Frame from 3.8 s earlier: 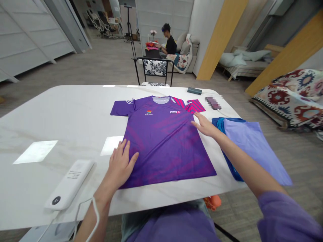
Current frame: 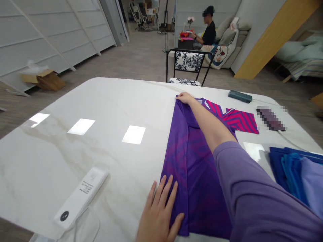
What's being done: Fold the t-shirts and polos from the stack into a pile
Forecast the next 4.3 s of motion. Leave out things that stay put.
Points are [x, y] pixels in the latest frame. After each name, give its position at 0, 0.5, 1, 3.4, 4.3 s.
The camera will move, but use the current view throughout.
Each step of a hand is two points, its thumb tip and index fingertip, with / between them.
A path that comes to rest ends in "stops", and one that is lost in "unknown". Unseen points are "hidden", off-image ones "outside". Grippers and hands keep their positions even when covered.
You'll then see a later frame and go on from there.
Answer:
purple t-shirt with pink striped sleeve: [196, 156] [206, 162] [209, 168] [197, 195] [188, 177]
left hand: [178, 214]/[184, 188] [188, 220]/[186, 189] [197, 208]/[195, 182] [182, 123]/[173, 117] [173, 128]/[171, 122]

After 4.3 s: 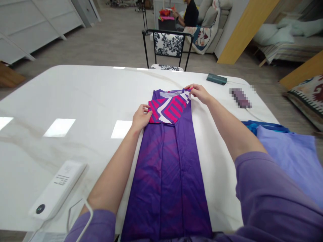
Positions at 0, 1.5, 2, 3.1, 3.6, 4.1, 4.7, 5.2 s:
purple t-shirt with pink striped sleeve: [169, 156] [172, 143] [170, 165] [169, 201] [185, 221] [172, 147] stops
left hand: [152, 113]/[150, 108] [168, 125]/[162, 113] [157, 225]/[156, 213] outside [147, 205]/[150, 188] [153, 119]/[149, 111] [158, 135]/[151, 124] [157, 125]/[153, 122]
right hand: [187, 92]/[190, 92] [184, 137]/[188, 128] [185, 207]/[187, 206] outside [237, 205]/[221, 187] [188, 119]/[186, 112] [184, 132]/[191, 121] [190, 125]/[192, 122]

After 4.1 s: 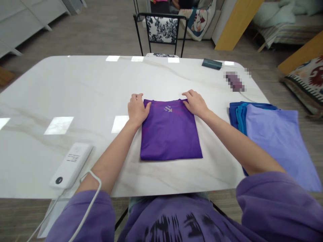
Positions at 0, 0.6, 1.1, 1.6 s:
purple t-shirt with pink striped sleeve: [170, 129] [169, 129] [170, 128] [295, 134]
left hand: [150, 104]/[146, 97] [156, 117]/[149, 108] [154, 109]/[151, 107] unknown
right hand: [184, 102]/[182, 96] [179, 115]/[186, 105] [186, 107]/[187, 105] outside

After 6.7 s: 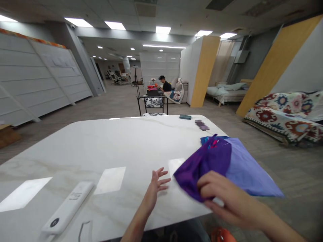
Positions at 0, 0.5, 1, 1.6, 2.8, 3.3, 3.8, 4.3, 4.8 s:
purple t-shirt with pink striped sleeve: [204, 165] [192, 183] [150, 178] [160, 180] [181, 157] [186, 147] [185, 136] [203, 144] [161, 186]
left hand: [153, 169]/[164, 167] [186, 201]/[186, 198] [111, 184]/[110, 179] [153, 159]/[148, 164] [176, 161]/[176, 153] [175, 140]/[168, 120] [132, 118]/[131, 115] [140, 178]/[135, 153] [119, 137]/[124, 139]
right hand: [204, 201]/[193, 198] [193, 182]/[198, 177] [185, 138]/[185, 141] [164, 155]/[167, 152] [193, 107]/[180, 108] [239, 44]/[214, 67] unknown

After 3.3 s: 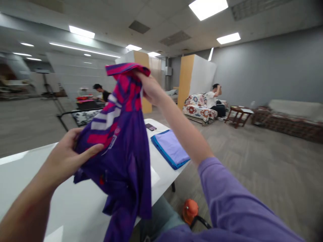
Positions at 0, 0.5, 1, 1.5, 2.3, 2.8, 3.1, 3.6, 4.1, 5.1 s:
purple t-shirt with pink striped sleeve: [121, 148] [117, 139] [124, 135] [94, 204] [58, 212] [85, 197] [94, 191] [105, 185] [104, 170] [95, 179]
left hand: [103, 145]/[95, 130] [26, 139]/[24, 136] [50, 201]/[39, 179] outside/[12, 171] outside unknown

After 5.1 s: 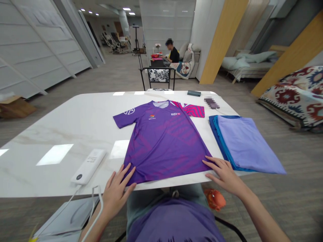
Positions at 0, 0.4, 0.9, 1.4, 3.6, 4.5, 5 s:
lavender printed t-shirt: [247, 143] [247, 143] [246, 154] [199, 172] [157, 168] [171, 126] [167, 119]
left hand: [133, 182]/[137, 167] [153, 154]/[153, 143] [209, 150]/[221, 160] [225, 165]/[222, 163] [128, 140]/[137, 142] [33, 63]/[48, 87] [114, 55]/[106, 64]
right hand: [208, 174]/[202, 161] [236, 151]/[239, 145] [271, 181]/[267, 177] [244, 183]/[229, 164] [161, 160]/[158, 151] [257, 60]/[254, 58] [188, 58]/[199, 49]

